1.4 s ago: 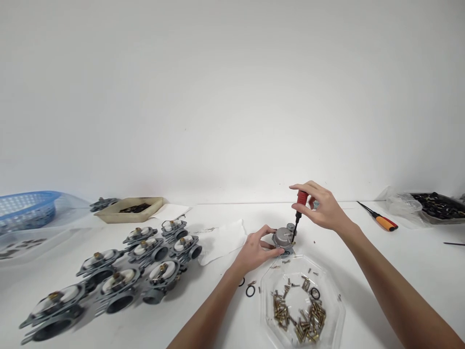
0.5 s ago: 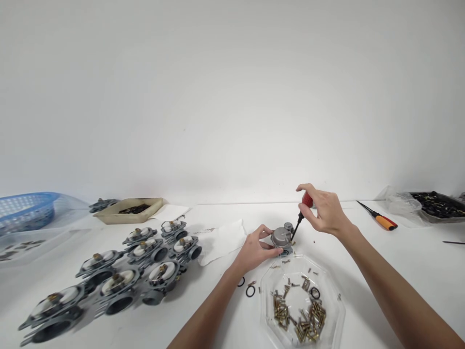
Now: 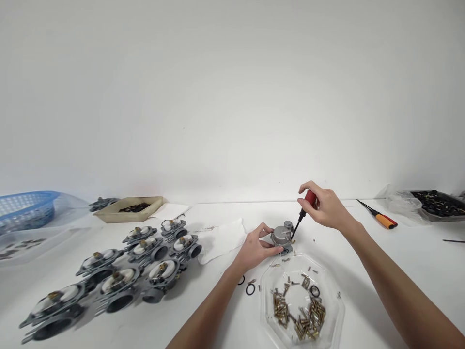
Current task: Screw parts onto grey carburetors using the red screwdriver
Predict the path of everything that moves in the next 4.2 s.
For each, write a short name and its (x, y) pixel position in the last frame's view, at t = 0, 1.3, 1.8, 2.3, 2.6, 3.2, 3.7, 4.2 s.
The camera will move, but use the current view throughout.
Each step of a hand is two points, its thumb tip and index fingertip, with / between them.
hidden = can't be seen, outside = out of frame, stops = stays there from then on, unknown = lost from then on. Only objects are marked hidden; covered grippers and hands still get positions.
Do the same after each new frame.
red-handled screwdriver: (304, 209) (291, 239) (301, 224) (299, 204) (294, 207) stops
right hand: (300, 201)/(301, 197) (286, 236)/(289, 232) (295, 217)/(300, 214) (297, 199)/(304, 196) (292, 204)/(298, 199) stops

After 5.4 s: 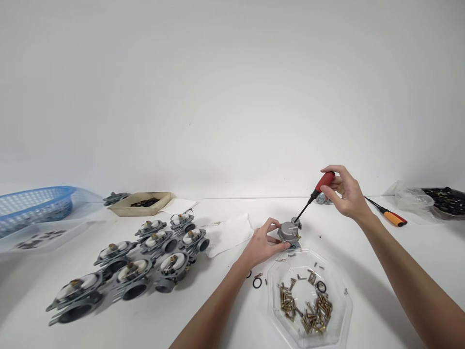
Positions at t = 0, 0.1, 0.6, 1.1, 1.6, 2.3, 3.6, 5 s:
red-handled screwdriver: (318, 191) (317, 192) (311, 200) (308, 201) (305, 201) (305, 198) (304, 202) (301, 203)
right hand: (321, 188)/(322, 173) (320, 188)/(318, 174) (313, 194)/(306, 180) (311, 196)/(302, 182) (308, 196)/(298, 177) (303, 194)/(297, 176) (302, 196)/(295, 182) (305, 191)/(300, 185)

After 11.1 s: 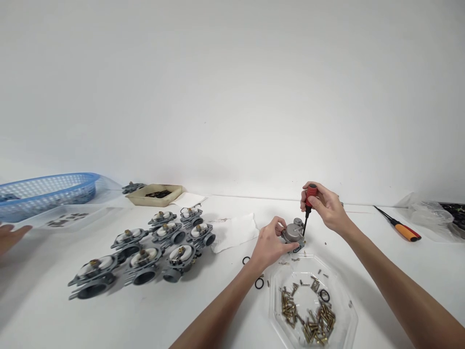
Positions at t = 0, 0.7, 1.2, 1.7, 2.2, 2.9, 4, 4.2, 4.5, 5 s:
red-handled screwdriver: (309, 204) (307, 204) (325, 193) (322, 197) (321, 197) (306, 209) (309, 204) stops
right hand: (308, 196)/(304, 191) (307, 196)/(303, 191) (329, 181)/(326, 177) (324, 188)/(321, 182) (323, 189)/(320, 182) (306, 202)/(304, 194) (310, 196)/(308, 189) (314, 193)/(313, 186) (313, 194)/(311, 188) (310, 195)/(309, 189)

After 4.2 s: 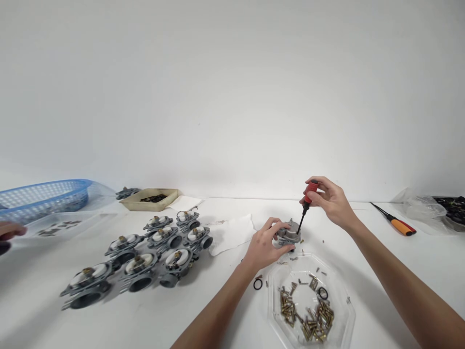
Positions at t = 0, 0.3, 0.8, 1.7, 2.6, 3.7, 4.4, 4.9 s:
right hand: (308, 192)/(308, 185) (307, 193)/(307, 186) (305, 194)/(304, 188) (307, 191)/(306, 186) (301, 202)/(298, 187) (300, 202)/(301, 188) (304, 197)/(307, 184) (304, 196)/(308, 184)

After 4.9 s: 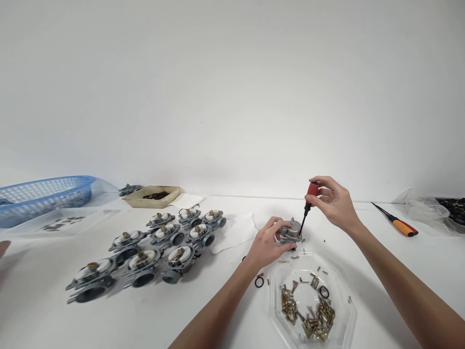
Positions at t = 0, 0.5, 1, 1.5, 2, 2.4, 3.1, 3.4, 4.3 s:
red-handled screwdriver: (310, 202) (314, 202) (306, 227) (296, 251) (299, 248) (310, 237) (322, 199) stops
small metal screw: hidden hidden hidden hidden (313, 302) (319, 297) (302, 237) stops
right hand: (307, 196)/(311, 183) (312, 195)/(314, 182) (299, 218)/(297, 204) (289, 248)/(281, 229) (296, 244)/(290, 227) (305, 230)/(302, 215) (323, 193)/(328, 181) stops

